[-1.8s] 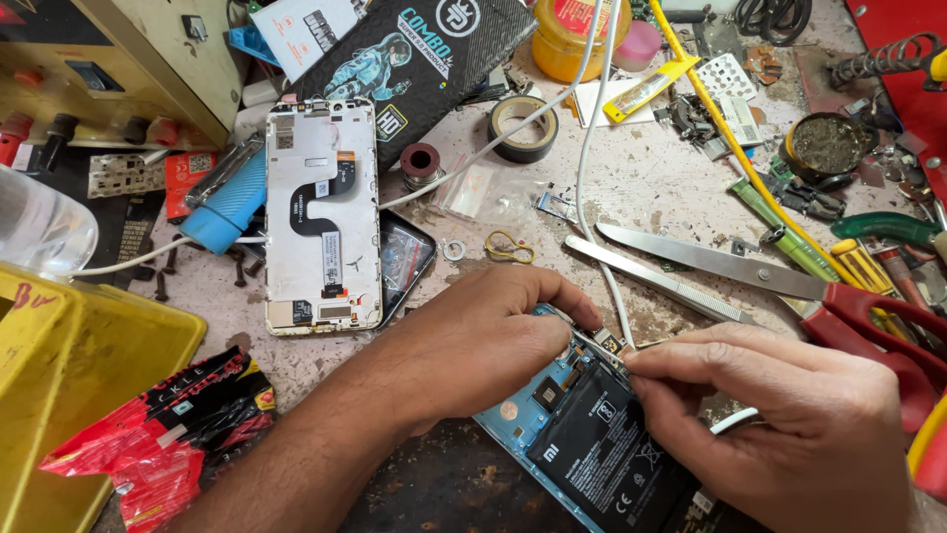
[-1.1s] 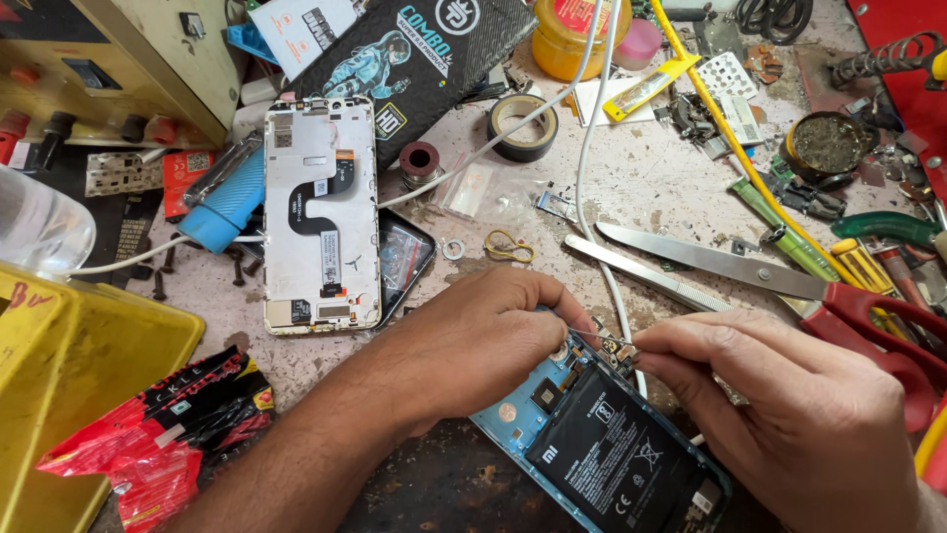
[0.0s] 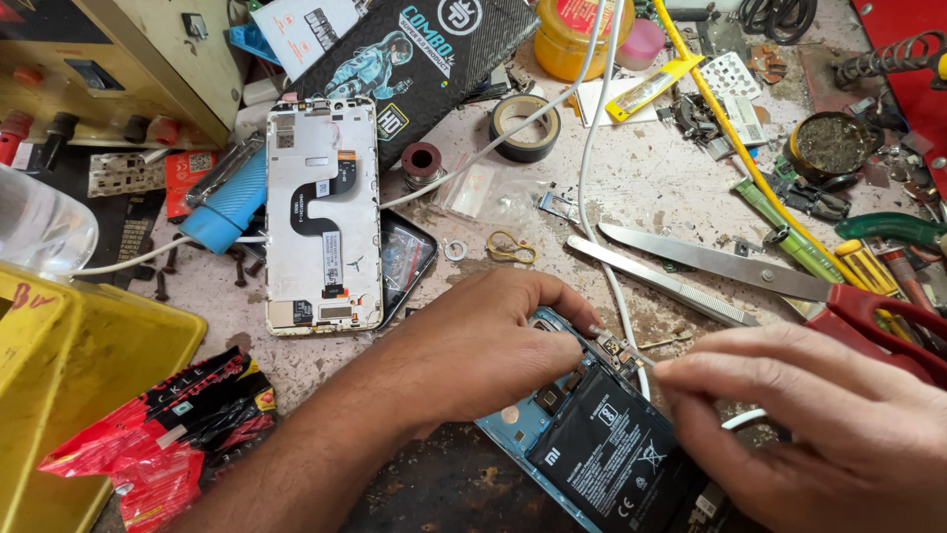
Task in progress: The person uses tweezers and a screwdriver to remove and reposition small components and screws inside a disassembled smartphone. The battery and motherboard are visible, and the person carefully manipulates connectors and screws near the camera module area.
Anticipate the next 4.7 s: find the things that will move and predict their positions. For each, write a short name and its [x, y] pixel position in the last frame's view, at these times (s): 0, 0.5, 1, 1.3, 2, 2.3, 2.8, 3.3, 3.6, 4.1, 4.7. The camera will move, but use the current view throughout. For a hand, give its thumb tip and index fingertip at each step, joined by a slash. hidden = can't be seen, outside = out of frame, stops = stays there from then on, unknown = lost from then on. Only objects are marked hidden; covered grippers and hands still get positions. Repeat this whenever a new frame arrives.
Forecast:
thin small metal strip: [633, 351] [630, 372] [623, 370] [626, 367] [620, 362] [608, 352] [600, 347] [599, 343] [602, 346] stops
left hand: [562, 360]/[580, 339] [570, 365]/[588, 338] [584, 357]/[585, 338] [587, 359]/[582, 332] [569, 343]/[590, 326] [555, 324]/[597, 325] [556, 321]/[598, 328] [562, 318]/[597, 327] [566, 316]/[599, 325] [573, 325]/[596, 325] [560, 338]/[597, 327]
right hand: [660, 390]/[659, 375] [670, 405]/[672, 383] [664, 405]/[669, 383] [667, 402]/[670, 383] [665, 397]/[667, 374] [649, 394]/[654, 360] [638, 391]/[641, 359] [641, 398]/[639, 362] [639, 400]/[641, 366] [639, 401]/[637, 366] [637, 411]/[630, 378]

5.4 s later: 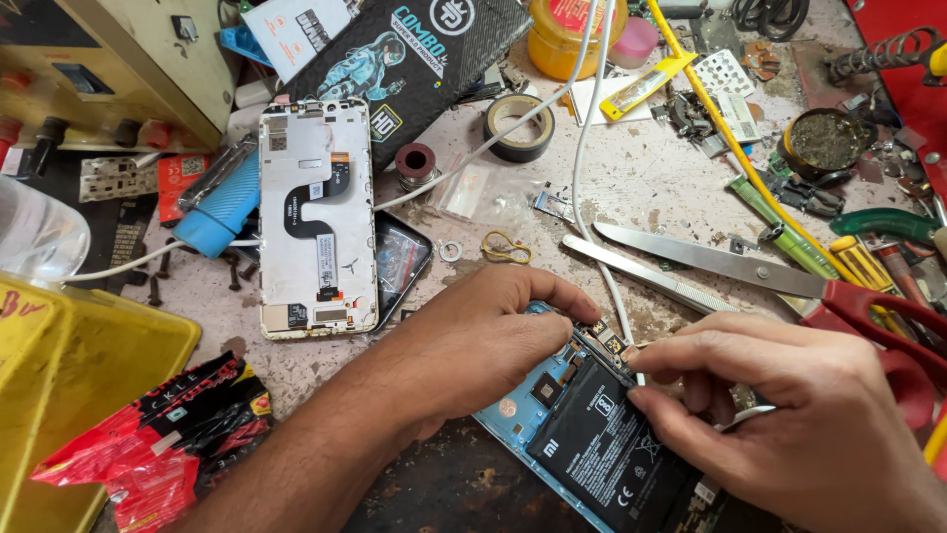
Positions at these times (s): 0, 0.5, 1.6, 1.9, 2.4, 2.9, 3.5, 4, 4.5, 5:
opened blue smartphone with black Mi battery: [595, 425] [595, 427] [623, 429] [628, 422] [626, 423] [625, 411] [612, 418] stops
left hand: [559, 334]/[591, 326] [560, 333]/[591, 327] [599, 350]/[621, 327] [625, 343]/[638, 310] [641, 354]/[644, 299] [623, 374]/[597, 315] [613, 375]/[608, 324] [616, 366]/[592, 341] stops
right hand: [648, 396]/[644, 353] [639, 396]/[632, 371] [646, 394]/[639, 348] [658, 385]/[649, 352] [659, 386]/[653, 335] [667, 384]/[692, 330] [654, 393]/[657, 345] [648, 376]/[637, 343] [651, 363]/[636, 324] [664, 382]/[645, 350]

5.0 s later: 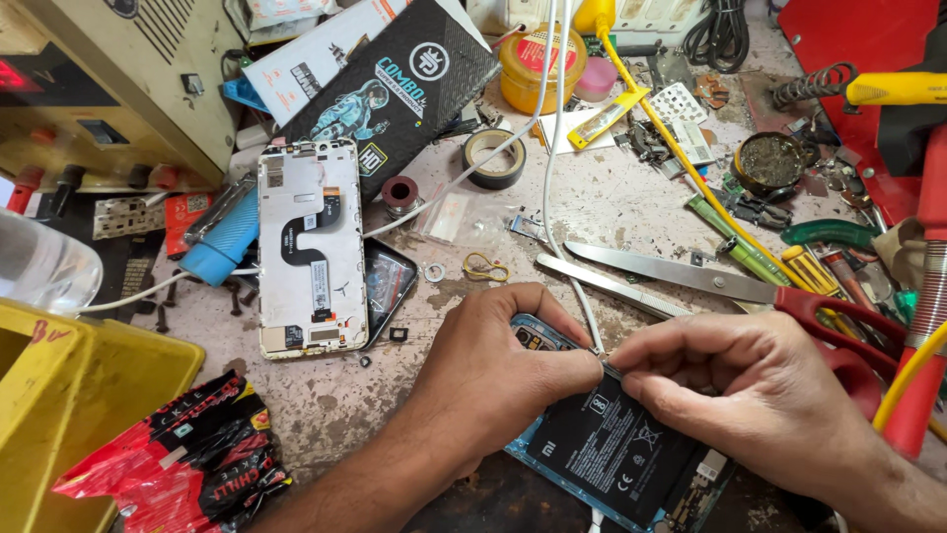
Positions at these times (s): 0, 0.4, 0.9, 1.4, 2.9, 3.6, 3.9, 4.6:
left hand: [590, 374]/[571, 355] [586, 375]/[571, 358] [584, 377]/[570, 360] [597, 373]/[575, 353] [599, 373]/[566, 342] [595, 366]/[570, 337] [596, 365]/[571, 334] [579, 354]/[585, 341]
right hand: [646, 390]/[626, 360] [638, 392]/[619, 359] [637, 393]/[615, 352] [656, 403]/[635, 356] [660, 403]/[634, 364] [657, 393]/[639, 355] [659, 381]/[637, 350] [649, 379]/[626, 341]

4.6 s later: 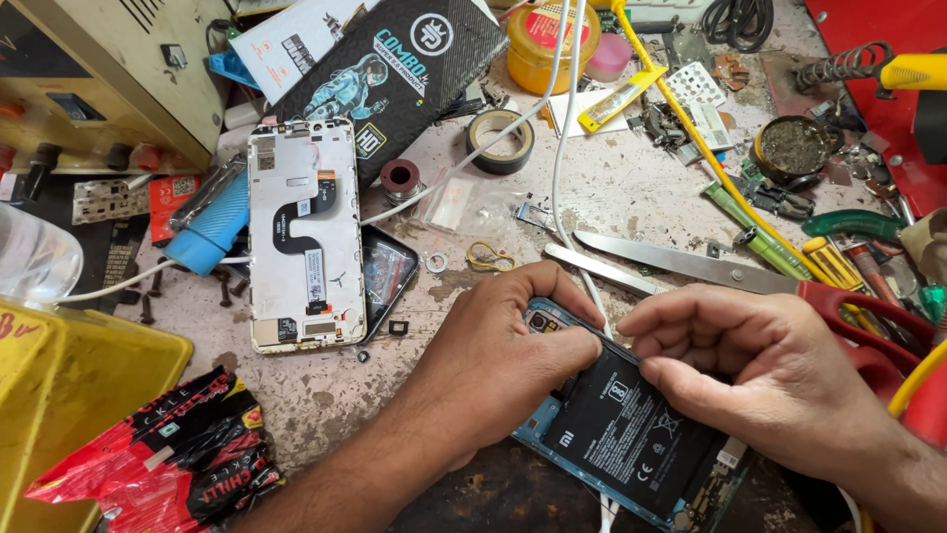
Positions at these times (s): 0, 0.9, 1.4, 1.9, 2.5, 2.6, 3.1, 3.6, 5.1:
left hand: [587, 349]/[593, 334] [585, 354]/[585, 342] [575, 353]/[580, 343] [585, 354]/[580, 338] [579, 353]/[578, 337] [577, 355]/[578, 341] [579, 342]/[594, 302] [579, 347]/[613, 244] [590, 337]/[579, 214]
right hand: [657, 374]/[634, 334] [636, 368]/[630, 343] [637, 379]/[636, 348] [641, 379]/[636, 350] [648, 379]/[641, 344] [646, 382]/[640, 343] [647, 369]/[638, 331] [658, 394]/[646, 351] [673, 389]/[636, 324]

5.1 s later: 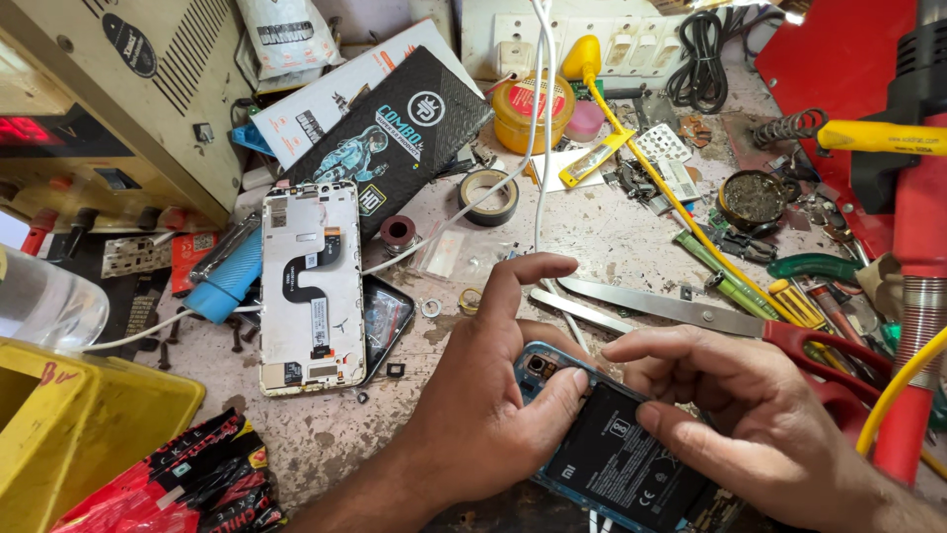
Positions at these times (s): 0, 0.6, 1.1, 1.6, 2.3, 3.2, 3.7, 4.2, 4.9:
opened blue smartphone with black Mi battery: [613, 443] [613, 442] [614, 444] [616, 453] [610, 451] [622, 458] [626, 464] [617, 466] [608, 448]
left hand: [577, 378]/[563, 262] [566, 374]/[559, 257] [567, 378]/[560, 267] [573, 382]/[563, 275] [568, 378]/[561, 276] [571, 381]/[580, 296] [577, 394]/[583, 299] [586, 405]/[565, 277] [579, 389]/[568, 265]
right hand: [661, 427]/[624, 363] [656, 418]/[621, 358] [655, 422]/[620, 362] [650, 431]/[605, 372] [649, 427]/[619, 377] [633, 404]/[622, 373] [633, 408]/[619, 365] [632, 419]/[617, 359] [659, 408]/[633, 367]

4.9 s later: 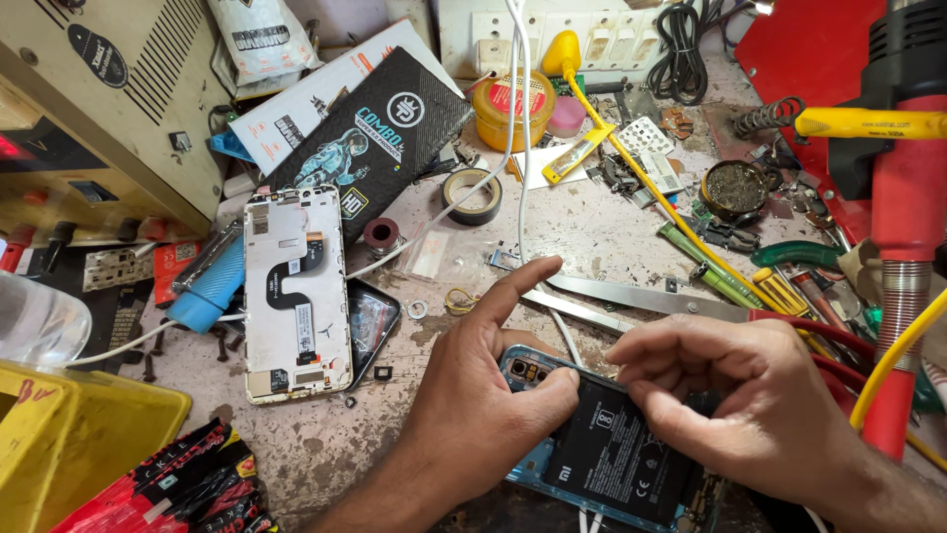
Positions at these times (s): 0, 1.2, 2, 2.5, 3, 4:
opened blue smartphone with black Mi battery: [601, 441] [598, 439] [599, 442] [598, 437] [597, 435] [523, 472]
left hand: [569, 384]/[555, 261] [564, 383]/[553, 260] [565, 387]/[552, 263] [562, 381]/[549, 263] [561, 376]/[552, 265] [523, 396]/[531, 289]
right hand: [650, 400]/[624, 360] [639, 396]/[620, 375] [639, 399]/[620, 375] [634, 392]/[608, 364] [620, 396]/[592, 372] [723, 263]/[704, 237]

